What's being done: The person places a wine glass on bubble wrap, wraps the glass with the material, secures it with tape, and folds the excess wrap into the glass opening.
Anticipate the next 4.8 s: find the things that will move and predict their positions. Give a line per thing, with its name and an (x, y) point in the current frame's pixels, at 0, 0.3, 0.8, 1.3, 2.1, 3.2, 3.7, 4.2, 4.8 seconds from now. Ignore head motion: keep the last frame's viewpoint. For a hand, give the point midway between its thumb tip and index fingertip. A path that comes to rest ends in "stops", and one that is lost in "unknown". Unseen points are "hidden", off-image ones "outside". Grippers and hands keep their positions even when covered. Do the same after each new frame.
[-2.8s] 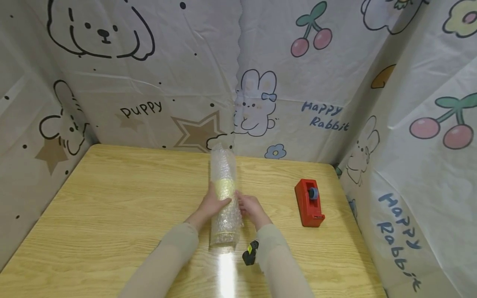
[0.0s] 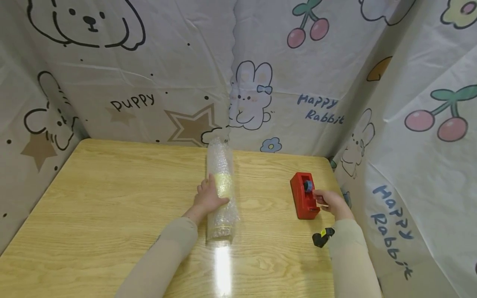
strip of clear tape: (313, 193) (314, 187) (316, 182) (321, 188) (313, 208) (314, 210) (314, 210) (314, 210) (314, 220)
right hand: (304, 192) (308, 186) (309, 179) (316, 185) (306, 214) (308, 213) (309, 213) (309, 213) (305, 222)

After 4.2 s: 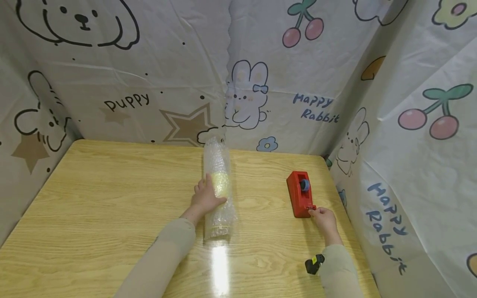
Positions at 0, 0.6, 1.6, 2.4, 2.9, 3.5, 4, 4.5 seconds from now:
strip of clear tape: (310, 209) (310, 219) (241, 192) (223, 183) (223, 185) (227, 184) stops
right hand: (305, 211) (301, 221) (241, 186) (221, 179) stops

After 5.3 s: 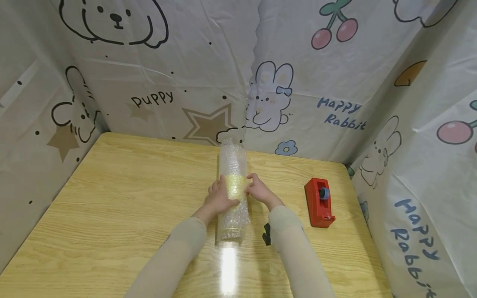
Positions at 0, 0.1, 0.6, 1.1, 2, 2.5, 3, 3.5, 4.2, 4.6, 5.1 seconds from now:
bubble-wrapped yellow wine glass: (233, 191) (233, 191) (233, 191) (233, 191) (235, 182) (241, 176) (241, 168) (242, 165) (243, 168) (243, 169) (242, 176)
left hand: (226, 186) (226, 186) (225, 186) (224, 186) (225, 183) (229, 178) (227, 175) (226, 173) (222, 161) (227, 161) (229, 172)
right hand: (241, 181) (241, 181) (242, 181) (238, 189) (242, 181) (245, 171) (240, 169) (240, 168) (240, 176) stops

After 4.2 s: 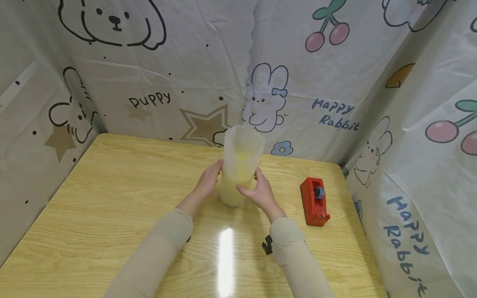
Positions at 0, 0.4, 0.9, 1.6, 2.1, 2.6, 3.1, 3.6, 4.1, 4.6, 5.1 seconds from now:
bubble-wrapped yellow wine glass: (240, 167) (240, 169) (238, 175) (237, 180) (236, 182) stops
left hand: (219, 161) (224, 161) (226, 171) (225, 170) (223, 175) (228, 172) (222, 176) stops
right hand: (237, 176) (237, 176) (235, 176) (245, 165) (244, 170) (245, 169) (242, 170) stops

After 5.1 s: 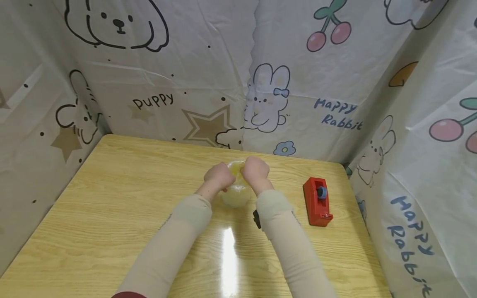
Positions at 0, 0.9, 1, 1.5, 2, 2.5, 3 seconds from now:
left hand: (223, 175) (223, 171) (224, 170) (232, 175) (230, 168) stops

